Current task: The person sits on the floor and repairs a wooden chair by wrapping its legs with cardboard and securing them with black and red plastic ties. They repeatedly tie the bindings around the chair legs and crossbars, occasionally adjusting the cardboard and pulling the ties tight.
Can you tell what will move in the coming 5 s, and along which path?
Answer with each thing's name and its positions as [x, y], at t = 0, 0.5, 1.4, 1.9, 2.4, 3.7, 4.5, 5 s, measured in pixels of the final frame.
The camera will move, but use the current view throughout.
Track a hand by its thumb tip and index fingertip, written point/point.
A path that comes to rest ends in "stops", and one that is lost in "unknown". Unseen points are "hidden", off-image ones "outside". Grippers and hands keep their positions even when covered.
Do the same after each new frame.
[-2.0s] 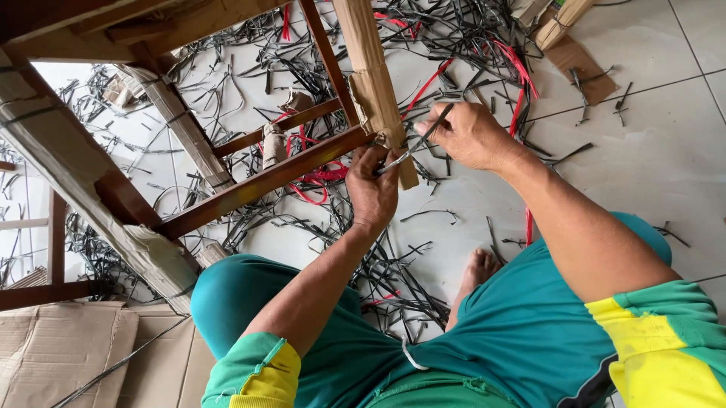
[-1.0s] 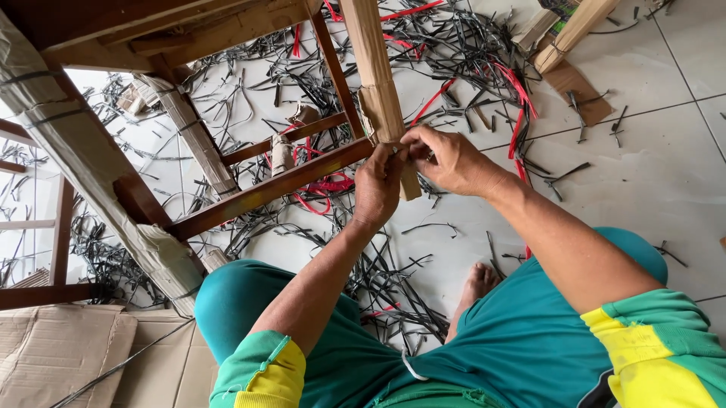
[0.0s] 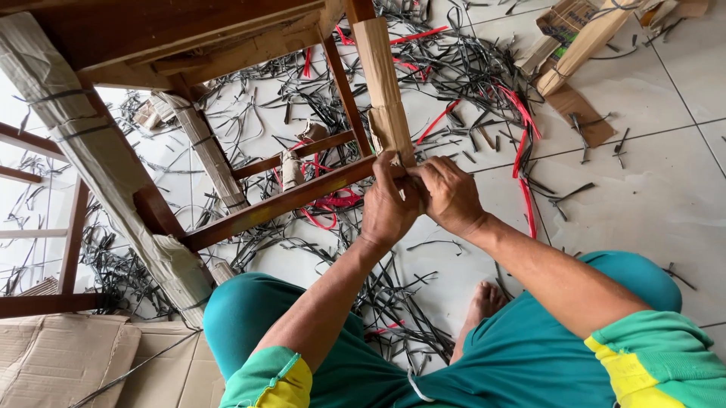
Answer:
left hand: [410, 184]/[397, 154] [410, 182]/[405, 179] [388, 195]/[389, 203] [397, 186]/[404, 188] [401, 171]/[405, 182] [408, 186]/[401, 191] [386, 200]/[389, 203] [410, 211]/[414, 215]
right hand: [414, 175]/[410, 173] [416, 172]/[411, 179] [421, 166]/[431, 172] [428, 167]/[435, 177] [420, 137]/[426, 157] [411, 252]/[412, 258] [413, 237]/[416, 237] [342, 210]/[337, 203]

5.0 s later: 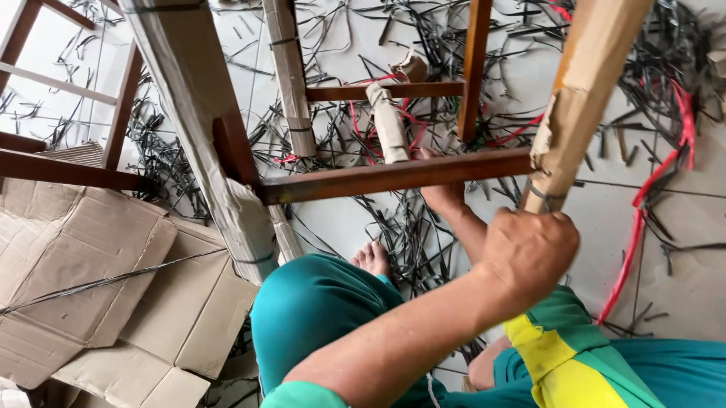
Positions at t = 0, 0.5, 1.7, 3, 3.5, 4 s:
red utility knife: hidden hidden [649, 315] [638, 367] [602, 309] [583, 325]
red plastic string: [414, 122] [423, 152] [542, 241] [489, 282] [486, 273] [504, 318]
left hand: [543, 237]/[546, 243] [531, 233]/[536, 237] [491, 209]/[497, 205] [483, 228]/[494, 221] [492, 228]/[496, 222] [519, 224]/[521, 226]
right hand: [419, 175]/[415, 166] [432, 203]/[431, 200] [610, 267]/[596, 263] [595, 309]/[584, 294] [579, 276]/[590, 260] [564, 299]/[561, 291]

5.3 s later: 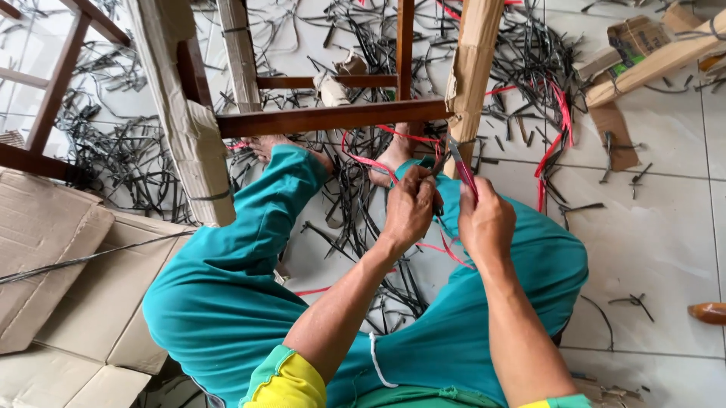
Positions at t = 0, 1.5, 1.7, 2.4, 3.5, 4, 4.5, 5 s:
black plastic tie: [451, 143] hidden hidden hidden [470, 139] stops
red utility knife: [464, 170] [189, 319] [181, 315] [193, 314] [373, 295] stops
red plastic string: [431, 245] [235, 284] [228, 290] [236, 280] [353, 216] stops
small cardboard strip: hidden outside outside outside [290, 284] [343, 128] [353, 121] [350, 124]
left hand: [429, 179]/[437, 181] [155, 381]/[173, 372] [199, 405]/outside outside [188, 354]/[192, 345] [236, 123]/[223, 102] [332, 131]/[334, 82] [339, 112]/[348, 83]
right hand: [465, 186]/[466, 184] [176, 338]/[185, 333] [173, 339]/[187, 332] [183, 336]/[190, 331] [378, 226]/[348, 205] [394, 149]/[397, 153] [386, 148]/[387, 149] [384, 147]/[383, 147]

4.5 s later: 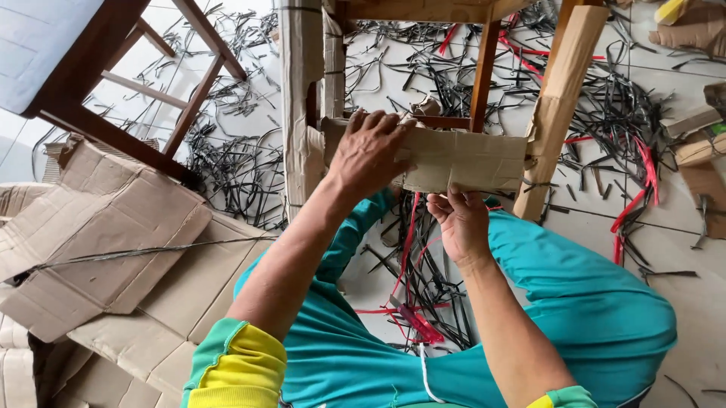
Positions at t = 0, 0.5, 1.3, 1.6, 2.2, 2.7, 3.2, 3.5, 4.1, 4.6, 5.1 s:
small cardboard strip: [431, 159] [428, 160] [419, 143] [422, 140] [431, 149] [419, 145] [433, 140] [429, 144] [428, 148] [428, 152] [441, 156]
left hand: [407, 165]/[415, 125] [416, 150]/[428, 126] [417, 173]/[409, 174] [424, 166]/[419, 173] [439, 174]/[440, 185] [321, 152]/[333, 131] [400, 164]/[410, 120] [390, 177]/[404, 127] [374, 172]/[383, 140] [381, 158]/[385, 146] [429, 178]/[421, 139]
right hand: [453, 186]/[453, 186] [451, 184]/[450, 185] [463, 187]/[475, 153] [465, 188]/[486, 149] [472, 184]/[473, 136] [457, 176]/[460, 133] [452, 167]/[450, 134] [470, 171]/[472, 128] [453, 170]/[447, 143] [466, 163]/[480, 150] [455, 178]/[480, 153]

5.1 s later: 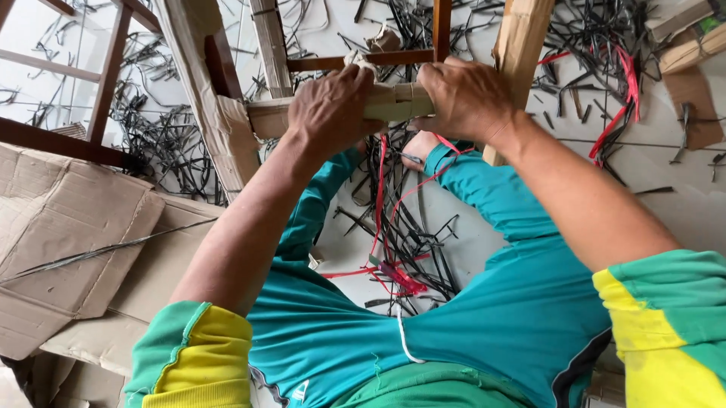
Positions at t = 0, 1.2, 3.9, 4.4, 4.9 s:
small cardboard strip: [383, 104] [377, 103] [367, 102] stops
black plastic tie: hidden hidden [417, 203] [500, 204] [483, 136]
left hand: [381, 129]/[366, 82] [369, 121]/[359, 104] [415, 93]/[408, 73] [412, 98]/[411, 83] [414, 97]/[431, 72]
right hand: [411, 124]/[436, 91] [413, 118]/[419, 92] [421, 205]/[425, 191] [501, 203]/[507, 182] [476, 145]/[471, 127]

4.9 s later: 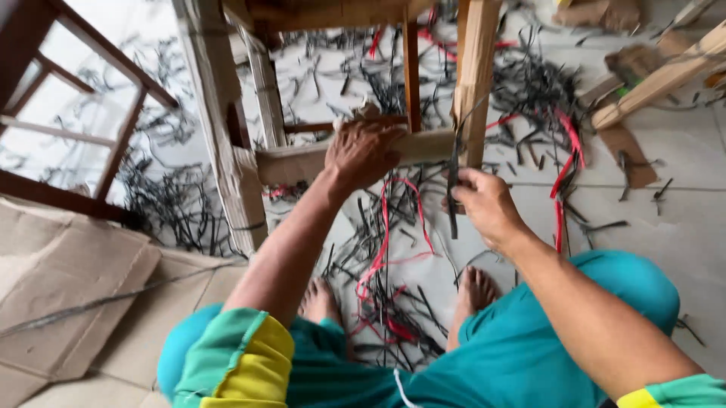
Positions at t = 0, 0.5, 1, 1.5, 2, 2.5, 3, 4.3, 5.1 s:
small cardboard strip: [357, 156] [342, 152] [337, 159] [336, 158] [334, 159] [339, 159] [356, 154] [350, 158] [350, 159]
black plastic tie: [454, 181] [413, 146] [409, 137] [405, 136] [403, 141] [409, 119] [396, 154] [407, 161] [406, 164]
left hand: [394, 152]/[406, 132] [409, 132]/[416, 127] [404, 130]/[406, 132] [400, 129]/[402, 133] [397, 131]/[397, 137] [391, 127]/[393, 128] [387, 113]/[391, 112] [403, 134]/[408, 141] [420, 152]/[398, 154]
right hand: [449, 189]/[444, 175] [413, 147]/[412, 143] [413, 129]/[412, 123] [412, 133]/[407, 127] [411, 139]/[410, 135] [441, 114]/[441, 112] [424, 269]/[418, 270] [409, 172]/[404, 179] [405, 174]/[402, 179]

